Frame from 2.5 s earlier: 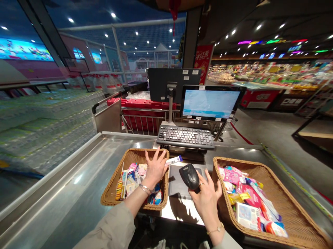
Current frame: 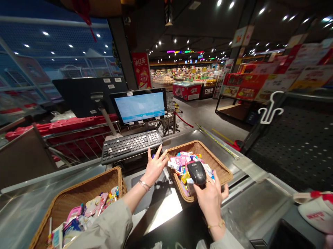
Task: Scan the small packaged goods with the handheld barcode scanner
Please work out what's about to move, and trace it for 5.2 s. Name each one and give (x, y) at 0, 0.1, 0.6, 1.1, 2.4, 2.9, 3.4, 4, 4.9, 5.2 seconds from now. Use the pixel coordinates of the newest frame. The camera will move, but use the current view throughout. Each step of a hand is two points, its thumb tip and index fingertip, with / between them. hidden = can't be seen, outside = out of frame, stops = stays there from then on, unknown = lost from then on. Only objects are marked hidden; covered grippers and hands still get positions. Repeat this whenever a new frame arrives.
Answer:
black handheld barcode scanner: (197, 174) (200, 174) (213, 175) (205, 173) (167, 171) (150, 175) (143, 180) (140, 183) stops
slim white packet with purple end: (174, 164) (176, 164) (187, 168) stops
left hand: (167, 162)/(170, 160) (168, 162)/(172, 161) (181, 163)/(186, 160) (177, 160)/(181, 151) (144, 180)/(138, 165) (124, 191)/(119, 176) (103, 205)/(99, 193) (94, 222)/(95, 208) (111, 210)/(112, 208) (106, 206)/(107, 206)
right hand: (197, 180)/(199, 176) (200, 180)/(202, 176) (210, 181)/(214, 180) (204, 179)/(207, 177) (166, 178)/(169, 176) (150, 182)/(154, 180) (142, 187)/(146, 184) (139, 190)/(144, 189) (142, 191)/(147, 189) (141, 191)/(147, 189)

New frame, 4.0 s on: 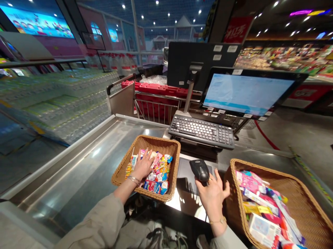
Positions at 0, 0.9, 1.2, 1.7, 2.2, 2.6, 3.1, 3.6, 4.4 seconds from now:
left hand: (153, 168)/(156, 159) (163, 168)/(164, 167) (162, 164)/(162, 164) (160, 152)/(158, 155) (151, 153)/(150, 155) (142, 161)/(142, 161) (156, 169)/(158, 166) (158, 162)/(153, 163) (157, 163)/(157, 161)

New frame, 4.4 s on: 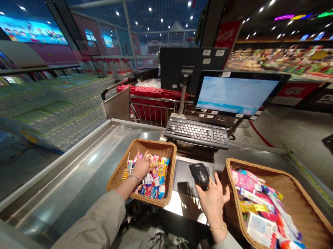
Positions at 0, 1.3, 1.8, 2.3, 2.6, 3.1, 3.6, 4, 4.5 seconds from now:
black handheld barcode scanner: (199, 175) (191, 176) (187, 179) stops
yellow wrapped candy on a stick: (156, 164) (161, 159) (166, 160) (168, 161) stops
left hand: (154, 167)/(153, 165) (159, 158)/(158, 157) (164, 158)/(164, 157) (165, 158)/(166, 157) stops
right hand: (197, 181)/(201, 182) (196, 187)/(195, 183) (194, 190)/(191, 183) (192, 190)/(189, 185) (192, 191)/(189, 187) (192, 191)/(188, 186) (191, 190)/(188, 184) stops

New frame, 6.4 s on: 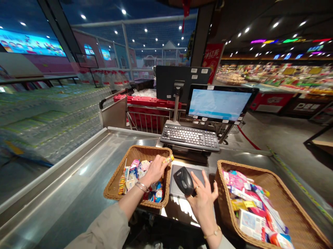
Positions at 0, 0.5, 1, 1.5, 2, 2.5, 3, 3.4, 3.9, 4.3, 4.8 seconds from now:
black handheld barcode scanner: (184, 181) (186, 174) (188, 174) (188, 174) (190, 173) (209, 178) (239, 189) (268, 204) (287, 214) (297, 217) (294, 215)
yellow wrapped candy on a stick: (169, 160) (171, 156) (175, 156) (176, 157) (178, 157) (191, 158) (209, 164) (224, 174) (238, 186) (243, 181) (244, 181)
left hand: (167, 162)/(167, 162) (171, 160)/(170, 160) (177, 160)/(176, 160) (177, 161)/(175, 161) (180, 160)/(177, 161) (193, 160)/(191, 159) (210, 165)/(210, 163) (224, 175)/(227, 172) (244, 185)/(246, 185) (247, 181)/(254, 182) (244, 182)/(250, 178)
right hand: (191, 190)/(188, 181) (192, 182)/(190, 175) (195, 182)/(192, 174) (195, 183)/(192, 177) (196, 183)/(193, 175) (215, 190)/(212, 180) (239, 199)/(241, 195) (267, 212)/(269, 210) (286, 220)/(289, 221) (298, 225)/(301, 226) (291, 220)/(294, 223)

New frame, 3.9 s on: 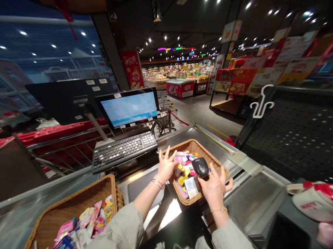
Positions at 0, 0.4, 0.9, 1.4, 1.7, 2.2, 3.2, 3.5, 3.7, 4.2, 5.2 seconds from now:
black handheld barcode scanner: (200, 167) (205, 165) (204, 165) (175, 163) (155, 170) (141, 181) (136, 185) (139, 184) stops
yellow wrapped candy on a stick: (180, 167) (182, 159) (183, 158) (181, 160) stops
slim white packet with purple end: hidden hidden hidden hidden hidden hidden (92, 245) (92, 245) (92, 245) (97, 232) (100, 206)
left hand: (178, 165)/(179, 164) (180, 160)/(184, 157) (179, 161)/(182, 156) (157, 167)/(154, 157) (131, 184)/(128, 171) (95, 213)/(94, 200) outside/(90, 234) outside/(94, 235) outside/(95, 234) (92, 240)/(98, 223) (94, 213)/(96, 204)
right hand: (200, 173)/(203, 171) (206, 171)/(208, 169) (203, 170)/(206, 169) (174, 168)/(179, 163) (155, 178)/(159, 170) (141, 189)/(146, 184) (135, 192)/(142, 187) (138, 191)/(144, 186) (138, 191)/(145, 187) (138, 190)/(144, 187) (141, 192)/(145, 186)

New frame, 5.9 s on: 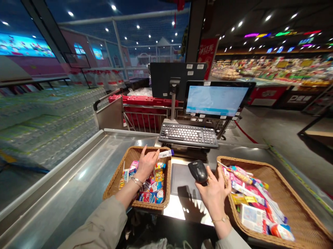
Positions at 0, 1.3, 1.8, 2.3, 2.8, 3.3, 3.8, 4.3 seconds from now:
black handheld barcode scanner: (198, 172) (198, 172) (197, 173) (197, 173) (206, 175) (225, 181) (248, 189) (271, 198)
slim white packet with purple end: (165, 154) (187, 153) (188, 153) (188, 153) (195, 154) (212, 156) (229, 160) (245, 166)
left hand: (159, 158)/(161, 151) (180, 157)/(182, 151) (180, 157)/(182, 151) (180, 156)/(183, 151) (187, 157)/(189, 151) (203, 159)/(206, 153) (217, 160)/(222, 156) (231, 162)/(235, 161)
right hand: (200, 180)/(201, 177) (201, 182)/(200, 178) (200, 183)/(199, 178) (200, 183)/(199, 178) (209, 185)/(208, 181) (227, 190)/(227, 186) (246, 194)/(251, 191) (270, 206)/(271, 204)

